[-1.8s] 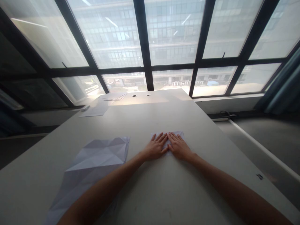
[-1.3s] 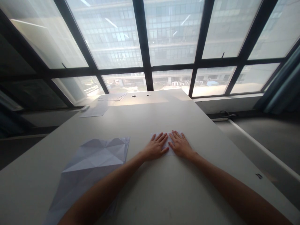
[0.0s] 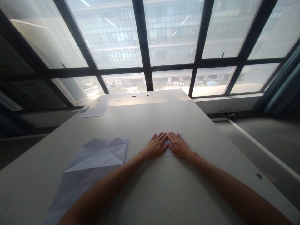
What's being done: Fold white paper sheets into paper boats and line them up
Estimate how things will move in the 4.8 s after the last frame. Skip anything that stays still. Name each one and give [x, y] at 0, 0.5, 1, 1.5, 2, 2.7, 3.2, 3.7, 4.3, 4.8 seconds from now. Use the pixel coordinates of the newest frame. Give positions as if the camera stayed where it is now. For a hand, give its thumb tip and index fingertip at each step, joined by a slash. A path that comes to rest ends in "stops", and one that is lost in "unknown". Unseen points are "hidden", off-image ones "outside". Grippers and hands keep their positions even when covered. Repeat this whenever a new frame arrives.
right hand: [169, 144]/[167, 134] [170, 142]/[171, 133] [176, 138]/[178, 131] [176, 136]/[174, 126] [174, 137]/[169, 133] [170, 143]/[166, 136] [171, 142]/[169, 134] [180, 135]/[178, 129] [169, 145]/[166, 135] [168, 146]/[165, 138]

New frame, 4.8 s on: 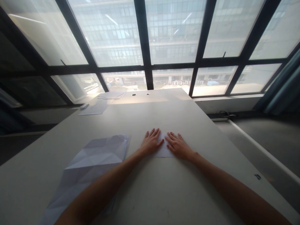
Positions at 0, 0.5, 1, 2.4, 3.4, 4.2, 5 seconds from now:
folded white paper sheet: [165, 145] [162, 144] [162, 141] [171, 145] [171, 146] [170, 150] [170, 149]
left hand: [163, 140]/[161, 130] [151, 132]/[151, 127] [156, 134]/[154, 129] [170, 153]/[173, 138] [169, 150]/[173, 139] [170, 154]/[175, 146] [171, 154]/[172, 137]
right hand: [168, 145]/[165, 137] [168, 145]/[164, 138] [170, 143]/[167, 135] [172, 140]/[169, 133] [172, 141]/[169, 133] [168, 143]/[165, 134] [170, 142]/[168, 133]

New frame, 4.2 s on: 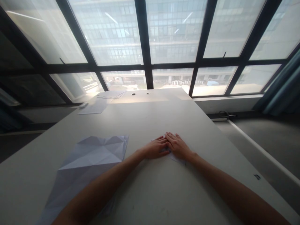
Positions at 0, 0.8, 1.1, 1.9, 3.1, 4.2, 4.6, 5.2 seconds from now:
folded white paper sheet: [170, 149] [169, 148] [170, 148] [168, 143] [165, 145] [165, 148] [165, 146] [168, 142]
left hand: [170, 153]/[175, 145] [170, 154]/[172, 137] [170, 155]/[174, 139] [169, 150]/[171, 136] [163, 141]/[167, 134] [166, 144]/[168, 134] [164, 142]/[168, 136] [169, 152]/[171, 136]
right hand: [167, 142]/[165, 134] [169, 142]/[168, 133] [171, 141]/[170, 133] [170, 142]/[168, 136] [167, 146]/[162, 146] [167, 145]/[163, 143] [169, 142]/[164, 140] [171, 141]/[167, 135]

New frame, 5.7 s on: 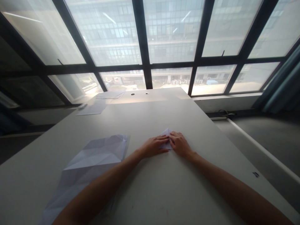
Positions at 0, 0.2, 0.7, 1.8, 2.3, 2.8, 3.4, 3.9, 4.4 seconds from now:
folded white paper sheet: [167, 140] [167, 139] [167, 137] [169, 139] [167, 137] [167, 137] [166, 137] [166, 135] [166, 134]
left hand: [168, 151]/[172, 140] [168, 150]/[172, 139] [166, 143]/[170, 139] [167, 147]/[171, 137] [167, 146]/[167, 134] [163, 143]/[161, 131] [163, 146]/[165, 133] [163, 141]/[164, 136] [157, 130]/[155, 128]
right hand: [170, 140]/[167, 136] [169, 141]/[166, 138] [169, 145]/[165, 138] [173, 140]/[169, 137] [169, 142]/[171, 133] [174, 139]/[176, 131] [170, 143]/[168, 134] [172, 139]/[170, 137] [179, 130]/[177, 128]

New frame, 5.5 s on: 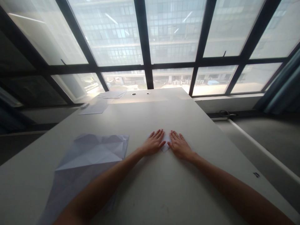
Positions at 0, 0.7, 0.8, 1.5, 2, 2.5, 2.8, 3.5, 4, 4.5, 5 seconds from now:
folded white paper sheet: [166, 141] [166, 141] [166, 141] [167, 130] [167, 131] [167, 130] [168, 130] [169, 128] stops
left hand: [165, 142]/[165, 132] [162, 139]/[162, 134] [161, 137]/[162, 132] [153, 132]/[158, 133] [158, 136]/[157, 130] [157, 135]/[159, 130] [157, 131]/[157, 131] [158, 130]/[156, 130] [158, 130]/[157, 129] [161, 132]/[161, 132] [159, 130]/[159, 132]
right hand: [168, 142]/[169, 134] [174, 138]/[172, 134] [174, 137]/[172, 134] [177, 132]/[174, 133] [175, 134]/[176, 130] [177, 134]/[175, 128] [176, 133]/[176, 131] [177, 129]/[179, 131] stops

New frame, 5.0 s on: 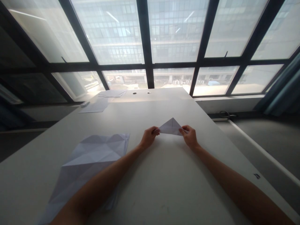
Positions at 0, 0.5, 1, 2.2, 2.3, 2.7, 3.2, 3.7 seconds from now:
folded white paper sheet: [172, 128] [171, 128] [172, 129] [166, 124] stops
right hand: [179, 128]/[181, 129] [179, 129]/[180, 130] [180, 129]/[181, 130] [181, 129]/[183, 124] [181, 129]/[183, 123] [180, 128]/[179, 126] [177, 130]/[176, 129] [179, 129]/[179, 128]

